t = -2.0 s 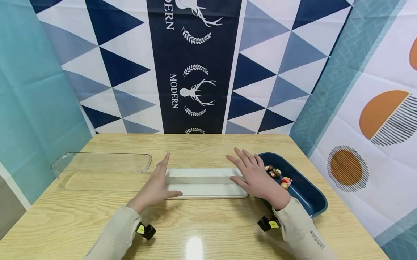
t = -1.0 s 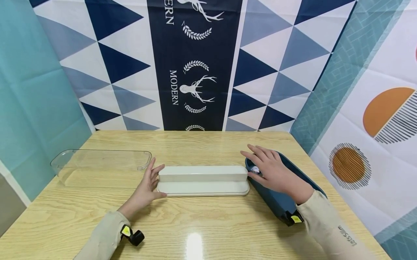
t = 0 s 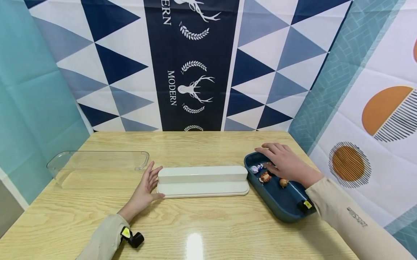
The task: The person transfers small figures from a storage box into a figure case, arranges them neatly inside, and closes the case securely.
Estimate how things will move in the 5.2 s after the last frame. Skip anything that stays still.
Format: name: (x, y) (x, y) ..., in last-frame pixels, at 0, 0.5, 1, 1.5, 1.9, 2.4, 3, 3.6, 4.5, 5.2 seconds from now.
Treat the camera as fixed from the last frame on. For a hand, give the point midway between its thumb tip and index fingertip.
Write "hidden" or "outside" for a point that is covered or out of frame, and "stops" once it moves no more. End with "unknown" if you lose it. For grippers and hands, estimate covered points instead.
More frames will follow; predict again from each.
white and blue figurine: (255, 169) (255, 169) (255, 169) (255, 169) (255, 169) (256, 169) (256, 163) (257, 153) (245, 149) (229, 154)
right hand: (267, 158) (265, 161) (260, 166) (260, 168) (260, 169) (263, 172) (264, 165) (265, 153) (254, 150) (238, 157)

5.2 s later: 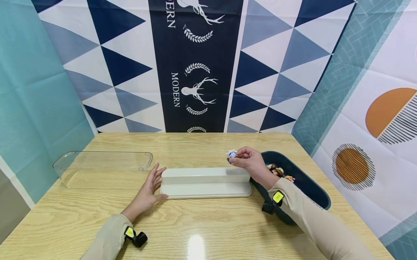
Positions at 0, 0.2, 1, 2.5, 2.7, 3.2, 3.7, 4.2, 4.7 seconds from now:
white and blue figurine: (232, 155) (226, 159) (206, 171) (184, 185) stops
right hand: (240, 158) (235, 161) (214, 175) (191, 189) (191, 191) (191, 190) stops

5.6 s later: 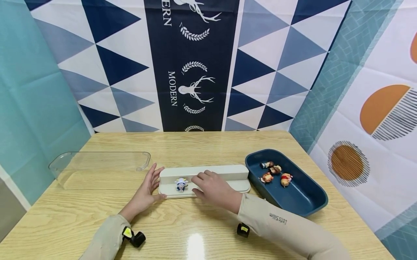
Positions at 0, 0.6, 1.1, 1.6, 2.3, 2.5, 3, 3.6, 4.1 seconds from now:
right hand: (200, 186) (217, 181) (230, 170) (241, 160) (257, 158) (262, 158) (264, 171) (267, 179) (268, 179)

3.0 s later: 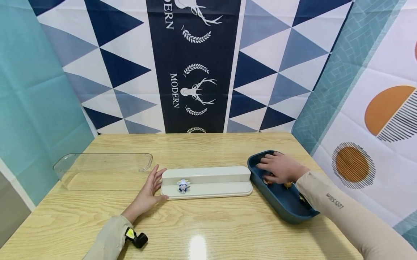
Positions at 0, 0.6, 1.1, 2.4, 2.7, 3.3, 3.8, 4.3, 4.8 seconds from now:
orange figurine: (268, 181) hidden hidden (269, 174) (269, 171) (266, 165) (262, 161) (251, 161) (237, 166)
right hand: (267, 173) (269, 180) (270, 180) (273, 171) (272, 166) (272, 158) (271, 155) (261, 155) (248, 160)

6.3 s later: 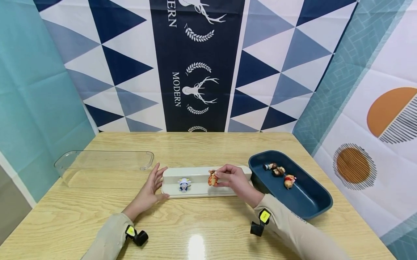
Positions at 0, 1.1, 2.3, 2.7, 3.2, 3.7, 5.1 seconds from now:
orange figurine: (213, 178) (201, 185) stops
right hand: (222, 174) (209, 182) (208, 183) (208, 183) (207, 183) (208, 183) (213, 183)

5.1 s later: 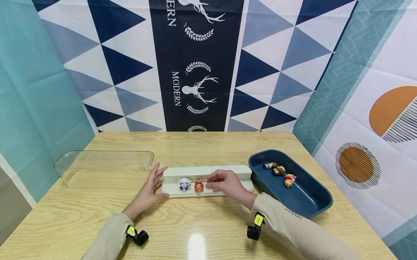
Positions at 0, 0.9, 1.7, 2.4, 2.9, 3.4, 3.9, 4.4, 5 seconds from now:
right hand: (213, 183) (222, 178) (232, 166) (249, 154) (262, 151) (271, 154) (274, 161) (272, 165) (271, 164)

